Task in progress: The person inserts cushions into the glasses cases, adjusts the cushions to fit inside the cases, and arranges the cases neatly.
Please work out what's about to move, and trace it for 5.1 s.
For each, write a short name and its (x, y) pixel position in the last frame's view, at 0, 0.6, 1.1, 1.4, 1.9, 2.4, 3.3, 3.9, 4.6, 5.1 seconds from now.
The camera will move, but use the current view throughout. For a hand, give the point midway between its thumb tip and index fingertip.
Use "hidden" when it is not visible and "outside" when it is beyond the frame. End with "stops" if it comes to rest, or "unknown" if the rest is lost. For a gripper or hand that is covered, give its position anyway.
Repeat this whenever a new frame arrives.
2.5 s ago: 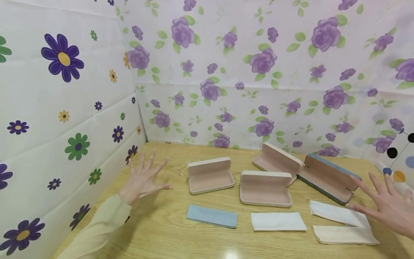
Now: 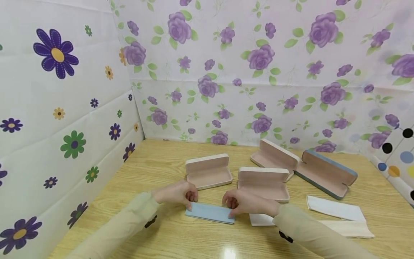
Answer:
light blue folded cloth: (210, 213) (210, 207) (206, 181) (203, 174) (205, 170) (208, 172) (208, 176) (207, 176) stops
left hand: (192, 203) (189, 198) (186, 179) (184, 173) (185, 170) (188, 172) (189, 176) (189, 177) (184, 170) (185, 161)
right hand: (223, 208) (224, 200) (221, 174) (218, 167) (219, 162) (223, 165) (224, 168) (224, 169) (227, 159) (221, 150)

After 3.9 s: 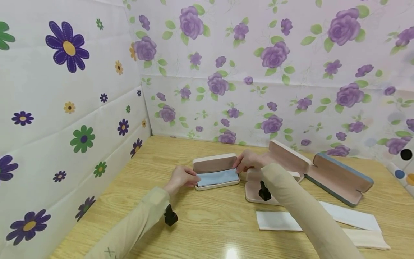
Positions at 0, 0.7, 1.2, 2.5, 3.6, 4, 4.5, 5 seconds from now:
left hand: (196, 176) (191, 169) (193, 160) (193, 159) (194, 159) (193, 160) (193, 161) (189, 161)
right hand: (232, 169) (235, 159) (229, 150) (228, 155) (227, 156) (227, 157) (227, 159) (223, 162)

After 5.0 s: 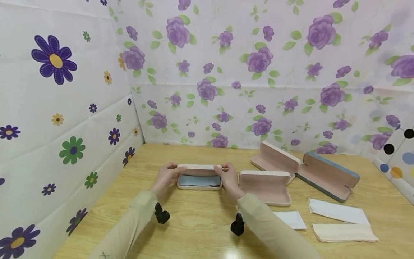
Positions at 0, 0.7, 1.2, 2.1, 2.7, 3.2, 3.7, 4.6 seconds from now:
white glasses case: (199, 176) (199, 178) (200, 178) (199, 180) (193, 178) (183, 173) stops
left hand: (182, 167) (182, 167) (182, 168) (180, 176) (174, 173) (166, 169) (164, 165) (203, 130)
right hand: (215, 165) (215, 169) (215, 171) (214, 178) (207, 175) (198, 171) (198, 165) (229, 123)

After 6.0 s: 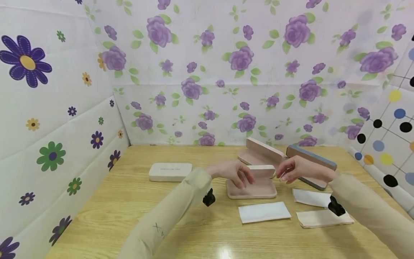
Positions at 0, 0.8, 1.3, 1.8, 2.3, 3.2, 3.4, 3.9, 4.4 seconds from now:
white folded cloth: (264, 212) (265, 212) (265, 212) (265, 210) (259, 192) (252, 187) stops
left hand: (246, 184) (241, 207) (242, 209) (240, 204) (234, 188) (228, 183) (228, 183) (229, 183) (223, 178)
right hand: (275, 175) (276, 200) (275, 204) (277, 201) (273, 185) (265, 181) (265, 181) (264, 181) (268, 179)

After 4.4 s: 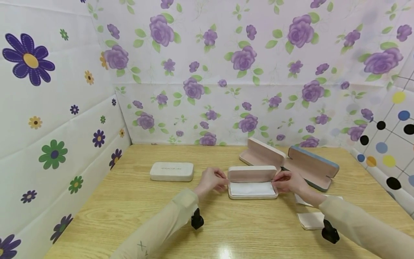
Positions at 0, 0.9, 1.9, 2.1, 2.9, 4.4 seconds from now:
left hand: (224, 179) (230, 168) (233, 167) (233, 167) (231, 167) (231, 173)
right hand: (270, 180) (270, 168) (266, 167) (265, 166) (264, 169) (265, 177)

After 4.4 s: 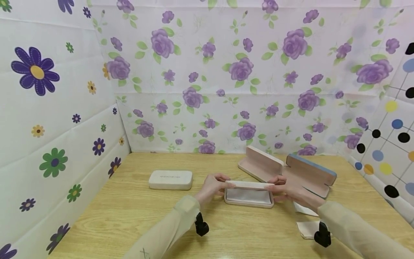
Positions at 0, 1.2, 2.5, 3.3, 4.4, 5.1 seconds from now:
white glasses case: (249, 193) (241, 193) (184, 199) (163, 200) stops
left hand: (229, 181) (220, 192) (165, 198) (143, 198) (187, 168) (247, 174)
right hand: (263, 184) (256, 192) (202, 198) (182, 201) (246, 158) (309, 164)

